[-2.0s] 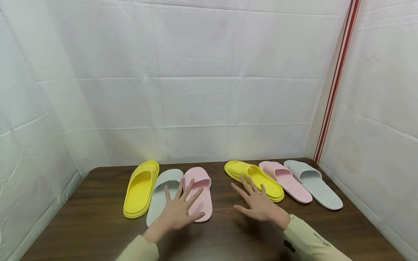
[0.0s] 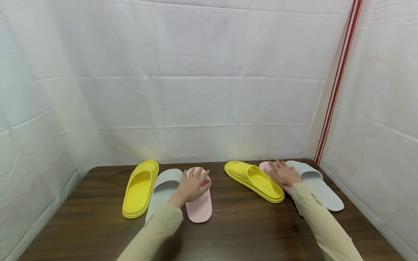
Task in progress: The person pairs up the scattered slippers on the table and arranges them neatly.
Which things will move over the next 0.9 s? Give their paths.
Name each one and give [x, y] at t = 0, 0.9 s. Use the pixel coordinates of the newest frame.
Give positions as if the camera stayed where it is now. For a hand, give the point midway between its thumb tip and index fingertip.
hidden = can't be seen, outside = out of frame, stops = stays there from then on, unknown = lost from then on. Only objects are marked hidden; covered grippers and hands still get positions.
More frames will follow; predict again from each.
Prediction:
pink slipper: [285, 182] [290, 192]
right hand: [263, 164] [269, 173]

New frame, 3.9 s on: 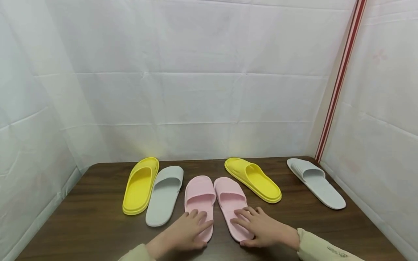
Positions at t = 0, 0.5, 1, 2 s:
pink slipper: [199, 208] [204, 193] [219, 187] [221, 186]
pink slipper: [234, 208] [233, 192] [247, 188] [249, 187]
yellow slipper: [253, 180] [256, 178] [271, 177] [274, 176]
left hand: [206, 227] [210, 209] [223, 202] [209, 192]
right hand: [230, 226] [228, 208] [240, 201] [277, 164]

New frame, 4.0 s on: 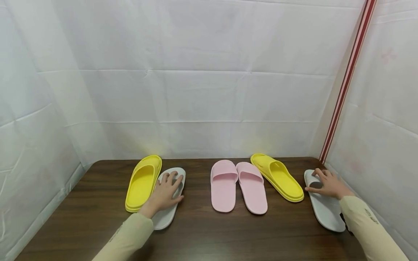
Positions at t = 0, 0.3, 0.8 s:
light gray slipper: [325, 200] [324, 202] [305, 181]
right hand: [300, 180] [301, 180] [284, 159]

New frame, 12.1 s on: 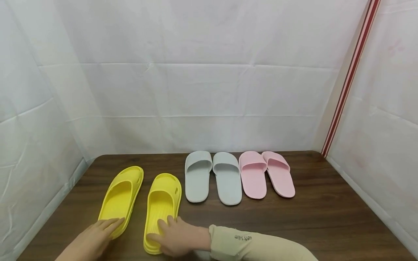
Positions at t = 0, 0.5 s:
yellow slipper: [120, 202] [132, 191]
yellow slipper: [163, 212] [166, 195]
left hand: [119, 223] [128, 210]
right hand: [154, 237] [157, 214]

